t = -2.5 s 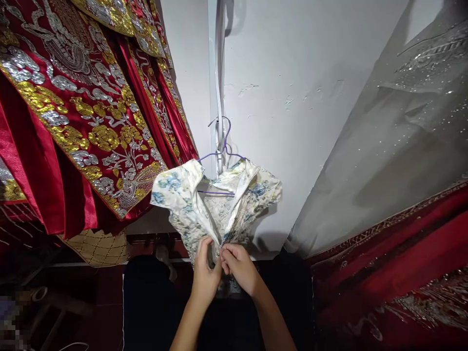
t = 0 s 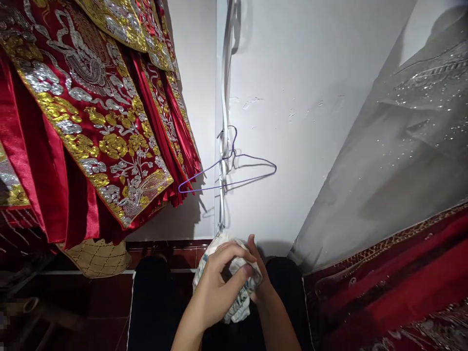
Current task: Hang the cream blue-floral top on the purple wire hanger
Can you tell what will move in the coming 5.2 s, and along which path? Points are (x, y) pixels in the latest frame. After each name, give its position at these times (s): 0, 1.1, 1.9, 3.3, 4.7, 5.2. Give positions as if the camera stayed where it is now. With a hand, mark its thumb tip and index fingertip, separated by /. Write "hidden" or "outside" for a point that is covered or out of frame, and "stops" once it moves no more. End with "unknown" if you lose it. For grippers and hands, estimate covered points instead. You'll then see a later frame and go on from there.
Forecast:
cream blue-floral top: (230, 273) (215, 267) (220, 272) (230, 243) (250, 233) (244, 239)
purple wire hanger: (230, 171) (230, 171) (230, 171) (241, 179) (234, 173) (229, 174)
left hand: (250, 264)/(254, 261) (190, 284)/(197, 281) (192, 265)/(184, 265) (180, 189)/(191, 181) (199, 178)/(202, 175) (220, 188)/(226, 177)
right hand: (249, 236)/(224, 247) (236, 201)/(239, 207) (251, 217)/(254, 217) (285, 212)/(299, 187) unknown

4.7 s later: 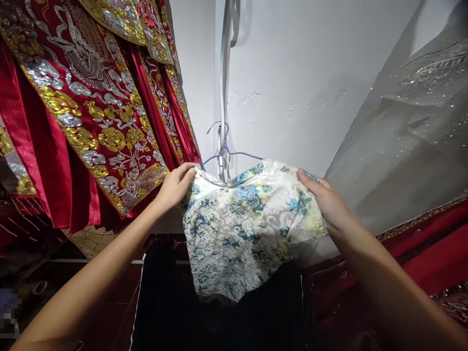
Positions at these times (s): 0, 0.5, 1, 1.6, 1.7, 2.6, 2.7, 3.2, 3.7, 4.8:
cream blue-floral top: (243, 224) (234, 229) (242, 238) (175, 273) (182, 265) (222, 222) (224, 226) (227, 218) (227, 213) (229, 216)
purple wire hanger: (231, 168) (224, 168) (230, 171) (190, 215) (186, 218) (220, 169) (223, 174) stops
left hand: (195, 171)/(199, 169) (213, 180)/(220, 170) (189, 177)/(200, 176) (192, 221)/(189, 230) (186, 220)/(180, 232) (213, 228)/(217, 209) (217, 233)/(220, 227) (220, 249)/(223, 252) (230, 253)/(232, 257) (229, 251)/(230, 256)

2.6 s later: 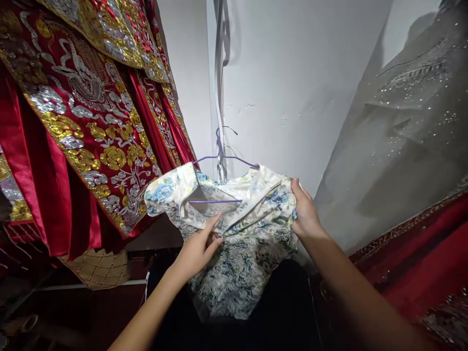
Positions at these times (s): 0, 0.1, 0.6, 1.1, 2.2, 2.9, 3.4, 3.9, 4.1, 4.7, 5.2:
cream blue-floral top: (228, 232) (230, 236) (232, 227) (231, 221) (235, 225) (224, 223) (230, 226) (226, 223) (223, 221) (230, 228) (223, 233)
left hand: (220, 238)/(222, 219) (224, 243)/(226, 237) (228, 260)/(231, 263) (239, 264)/(241, 268) (238, 262)/(239, 268) (237, 269)/(238, 271) (241, 279)/(239, 275) (240, 279)/(240, 275) (233, 274)/(235, 273) (242, 278)/(245, 283) (217, 210)/(221, 197)
right hand: (294, 179)/(285, 183) (292, 189)/(282, 192) (265, 267)/(264, 266) (234, 266)/(232, 263) (242, 268)/(245, 272) (240, 273)/(245, 288) (242, 280)/(254, 293) (241, 277)/(249, 298) (236, 267)/(238, 286) (241, 179)/(245, 187) (227, 193)/(225, 203)

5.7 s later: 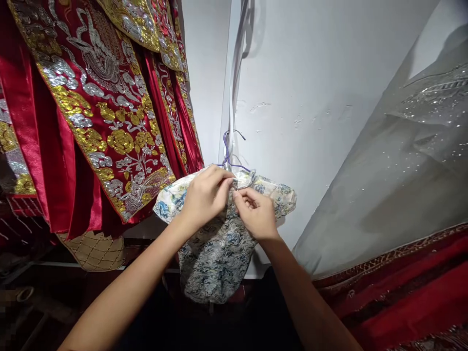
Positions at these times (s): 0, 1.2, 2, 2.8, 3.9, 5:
cream blue-floral top: (221, 230) (225, 237) (242, 310) (210, 265) (236, 242) (234, 229)
purple wire hanger: (230, 166) (230, 166) (230, 166) (230, 166) (252, 183) (233, 175)
left hand: (232, 180)/(237, 181) (181, 230)/(183, 229) (247, 265)/(259, 251) (193, 275)/(199, 259) (193, 187)/(201, 183) (179, 182)/(182, 179)
right hand: (234, 193)/(234, 202) (210, 272)/(213, 288) unknown

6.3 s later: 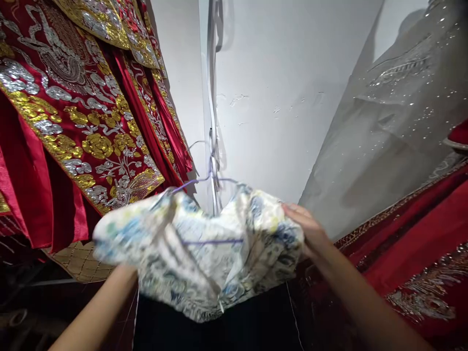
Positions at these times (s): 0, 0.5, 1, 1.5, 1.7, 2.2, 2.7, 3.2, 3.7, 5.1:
cream blue-floral top: (208, 249) (216, 230) (212, 227) (207, 228) (216, 221) (228, 217) (221, 222) (221, 221) (210, 229) (230, 255)
purple wire hanger: (209, 205) (212, 176) stops
right hand: (279, 207)/(272, 207) (278, 176)/(270, 179) (224, 245)/(220, 260) (225, 249)/(229, 268) (217, 256)/(222, 273) (222, 256)/(224, 275) (236, 178)/(229, 190) (222, 201)/(220, 210) (202, 251)/(205, 270) (247, 206)/(239, 202)

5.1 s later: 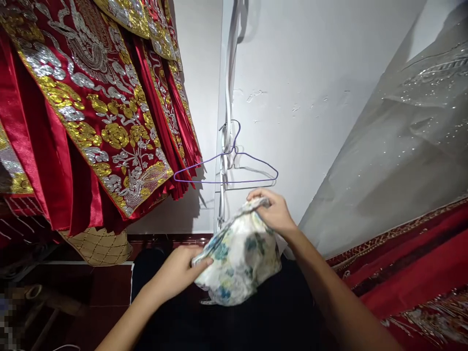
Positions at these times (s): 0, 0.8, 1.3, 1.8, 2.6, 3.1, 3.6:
cream blue-floral top: (238, 253) (219, 239) (216, 240) (235, 234) (249, 227) (244, 221) (261, 212)
purple wire hanger: (230, 168) (230, 168) (245, 179) (242, 171) (237, 172) (237, 162) (269, 149)
left hand: (212, 259)/(201, 272) (178, 193)/(173, 200) (190, 184)/(198, 181) (191, 179)/(197, 174) (208, 173)/(204, 171) (194, 164)/(196, 160) (208, 191)/(212, 183)
right hand: (258, 207)/(249, 201) (262, 213)/(256, 216) (260, 214)/(251, 216) (292, 203)/(302, 173) unknown

